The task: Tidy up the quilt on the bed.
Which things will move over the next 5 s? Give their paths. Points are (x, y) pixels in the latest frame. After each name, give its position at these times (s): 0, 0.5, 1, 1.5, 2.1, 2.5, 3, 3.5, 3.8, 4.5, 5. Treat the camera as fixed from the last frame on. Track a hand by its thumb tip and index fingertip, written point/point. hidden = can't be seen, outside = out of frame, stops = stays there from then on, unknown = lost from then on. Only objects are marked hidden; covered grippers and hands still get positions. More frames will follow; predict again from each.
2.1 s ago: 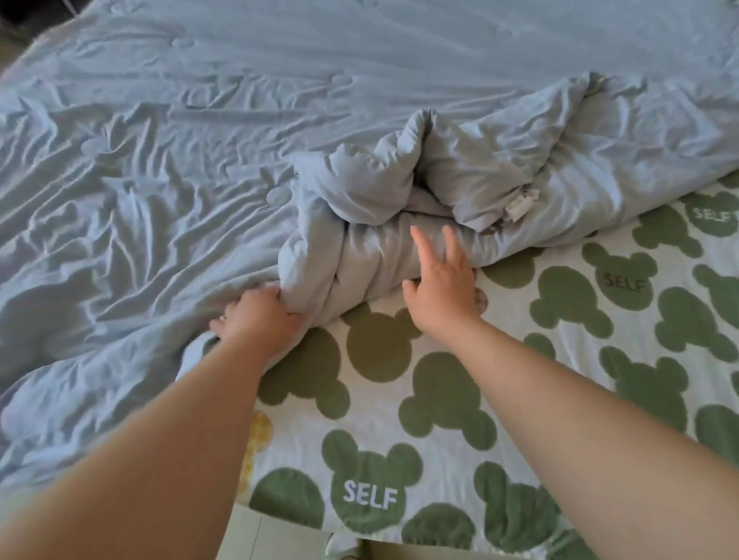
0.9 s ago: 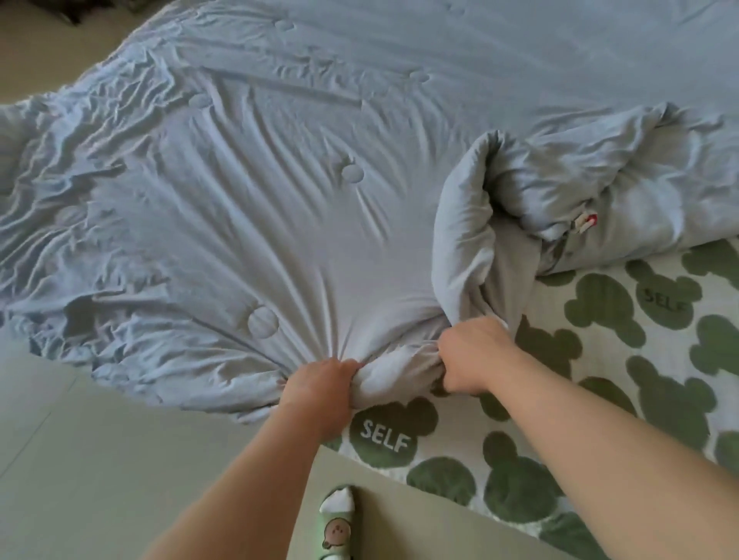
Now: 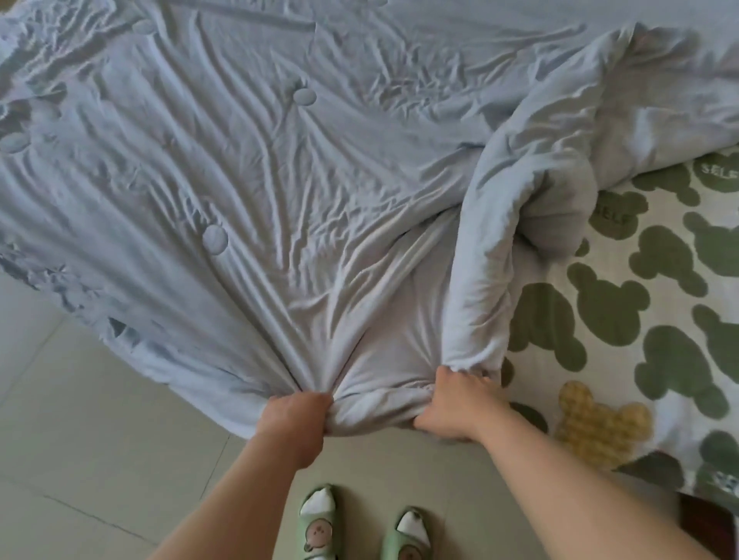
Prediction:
light grey quilt: (300, 173) (331, 132) (389, 139) (532, 213) (587, 243) (602, 237) (582, 236) (561, 277) (569, 277) (616, 278) outside
left hand: (311, 419)/(330, 407) (460, 356)/(422, 324) (463, 316)/(471, 275) (681, 486)/(671, 445) (555, 357)/(542, 350) (598, 384)/(596, 394) (564, 427)/(551, 426) (555, 433)/(560, 430) (554, 480)/(556, 494) outside/(715, 458) outside
right hand: (419, 412)/(437, 384) (543, 226)/(548, 229) (579, 218)/(564, 216) outside (684, 377)/(665, 367) (731, 398)/(711, 393) (733, 409)/(728, 400) outside outside outside outside

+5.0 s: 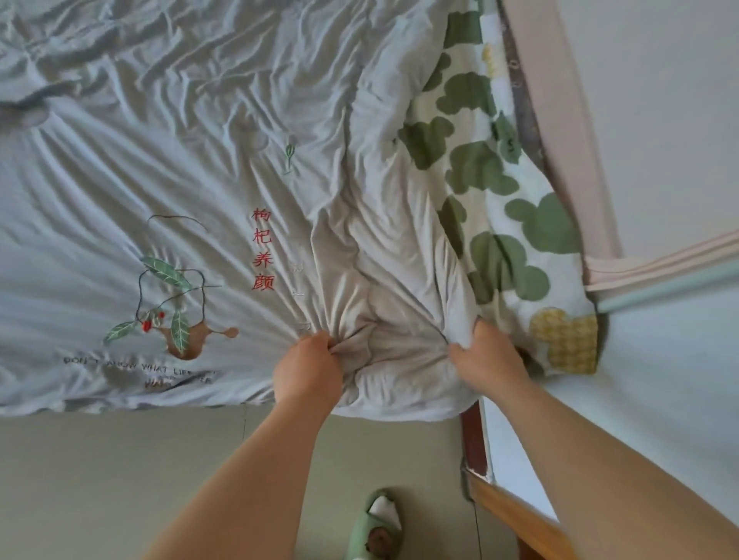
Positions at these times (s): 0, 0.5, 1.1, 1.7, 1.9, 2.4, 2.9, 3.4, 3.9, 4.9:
light grey quilt: (219, 196) (229, 182) (231, 190) (236, 190) (232, 190) (233, 204) (263, 218) (274, 238) (268, 214) (289, 171)
white bed sheet with green mouse pattern: (497, 196) (478, 187) (495, 193) (537, 197) stops
left hand: (326, 350)/(331, 352) (379, 319)/(363, 308) (382, 321)/(368, 306) (409, 345)/(387, 317) (401, 348)/(381, 320) (366, 367)/(342, 344) (477, 408)/(412, 367) (490, 406)/(487, 400) (491, 399)/(486, 395) (392, 193)/(369, 152)
right hand: (447, 337)/(468, 334) (523, 261)/(528, 217) (555, 256)/(557, 237) (512, 276)/(522, 269) (493, 281)/(507, 283) (503, 310)/(530, 313) (486, 348)/(504, 359) (504, 291)/(512, 297) (539, 246)/(542, 243) (483, 168)/(510, 164)

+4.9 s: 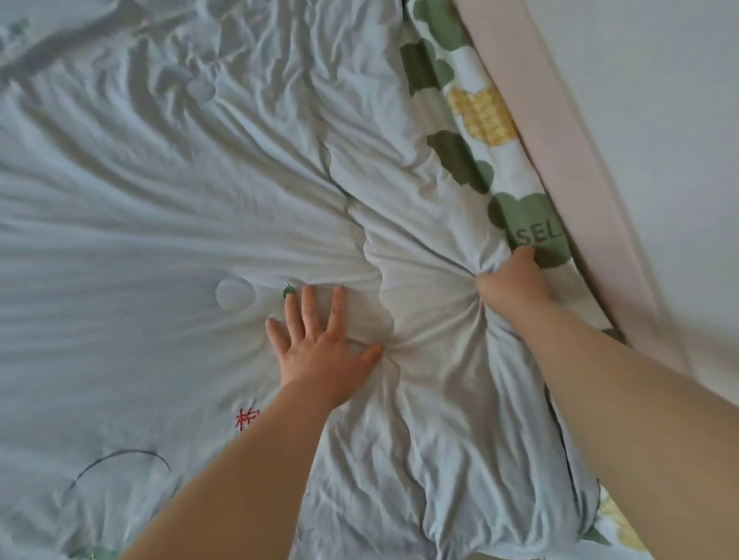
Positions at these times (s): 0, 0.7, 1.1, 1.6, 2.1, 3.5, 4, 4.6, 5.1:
light grey quilt: (242, 254) (244, 229) (256, 223) (255, 209) (253, 171) (253, 171) (252, 143) (224, 168) (224, 168)
left hand: (378, 338)/(337, 282) (370, 248)/(341, 208) (341, 203)/(324, 171) (349, 196)/(328, 160) (324, 125)/(298, 91) (318, 96)/(297, 64) (314, 95)/(293, 61) (312, 103)/(293, 69) (283, 19)/outside
right hand: (486, 274)/(516, 256) (468, 158)/(482, 159) (422, 127)/(449, 133) (479, 131)/(480, 122) (377, 133)/(386, 101) (380, 72)/(395, 50) outside (330, 22)/outside (329, 23)/outside

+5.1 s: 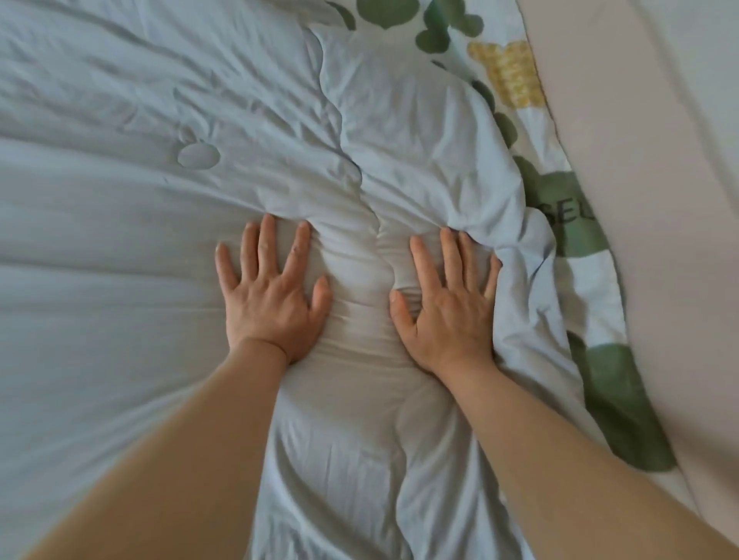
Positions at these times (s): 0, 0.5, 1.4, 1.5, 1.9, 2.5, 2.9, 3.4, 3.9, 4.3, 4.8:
light grey quilt: (254, 277) (254, 277) (254, 277) (254, 277) (254, 277) (254, 277) (182, 117) (220, 100) (211, 95) stops
left hand: (322, 277)/(301, 223) (319, 283)/(301, 230) (319, 278)/(300, 222) (309, 249)/(285, 190) (297, 186)/(275, 139) (295, 188)/(275, 145) (295, 189)/(269, 144) (295, 191)/(267, 144) (298, 196)/(276, 153) (249, 75)/(214, 41) (257, 79)/(233, 52)
right hand: (397, 288)/(420, 237) (390, 208)/(410, 157) (388, 213)/(405, 164) (388, 214)/(405, 164) (388, 215)/(405, 164) (407, 30)/(407, 42) (307, 50)/(338, 101) outside (368, 95)/(400, 63) (371, 95)/(395, 65) (371, 92)/(389, 58)

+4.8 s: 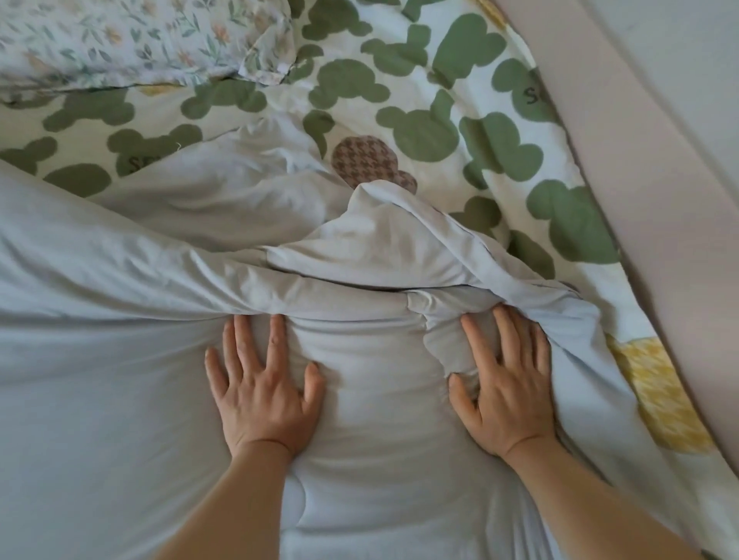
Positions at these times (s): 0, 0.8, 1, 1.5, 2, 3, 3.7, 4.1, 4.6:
light grey quilt: (300, 369) (230, 325) (281, 278) (284, 282) (284, 282) (284, 282) (284, 282) (264, 268) (269, 255)
left hand: (311, 364)/(274, 317) (309, 367)/(272, 322) (311, 370)/(275, 316) (313, 372)/(277, 319) (310, 368)/(277, 316) (309, 238)/(288, 194) (307, 244)/(289, 199) stops
right hand: (456, 372)/(469, 318) (355, 217)/(360, 195) (504, 94)/(524, 77) (396, 244)/(408, 201) (369, 258)/(393, 217) (373, 250)/(388, 209) (362, 72)/(364, 61) (323, 148)/(326, 130) (329, 106)/(348, 49)

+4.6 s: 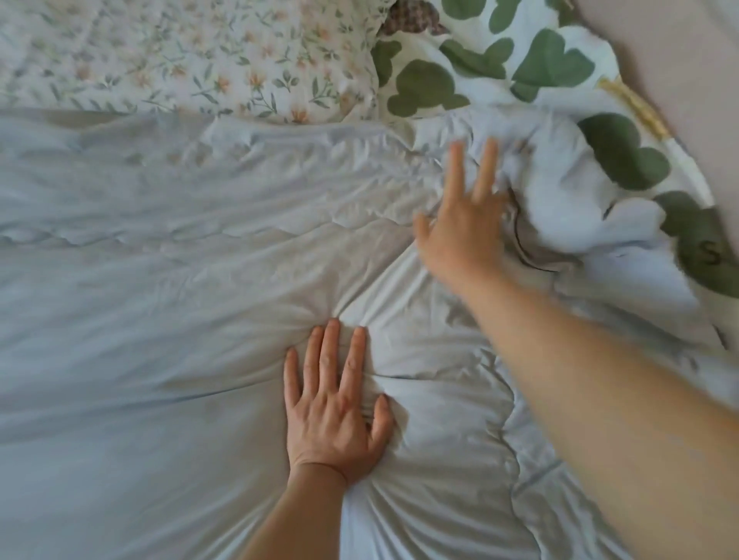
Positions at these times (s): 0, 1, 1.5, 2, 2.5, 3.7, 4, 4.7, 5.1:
light grey quilt: (323, 323) (323, 323) (323, 323) (209, 312) (335, 313) (335, 313) (335, 313) (335, 313) (350, 309)
left hand: (381, 403)/(356, 331) (226, 352)/(199, 303) (229, 350)/(205, 297) (231, 351)/(204, 295) (228, 349)/(203, 295) (222, 340)/(199, 290) (221, 340)/(198, 292) (359, 297)/(321, 261) (359, 296)/(323, 257)
right hand: (422, 218)/(456, 154) (393, 289)/(404, 251) (253, 166)/(266, 117) (269, 132)/(272, 121) (247, 142)/(246, 89) (341, 261)/(360, 225) (391, 302)/(416, 262) (397, 284)/(406, 253) (491, 159)/(545, 89)

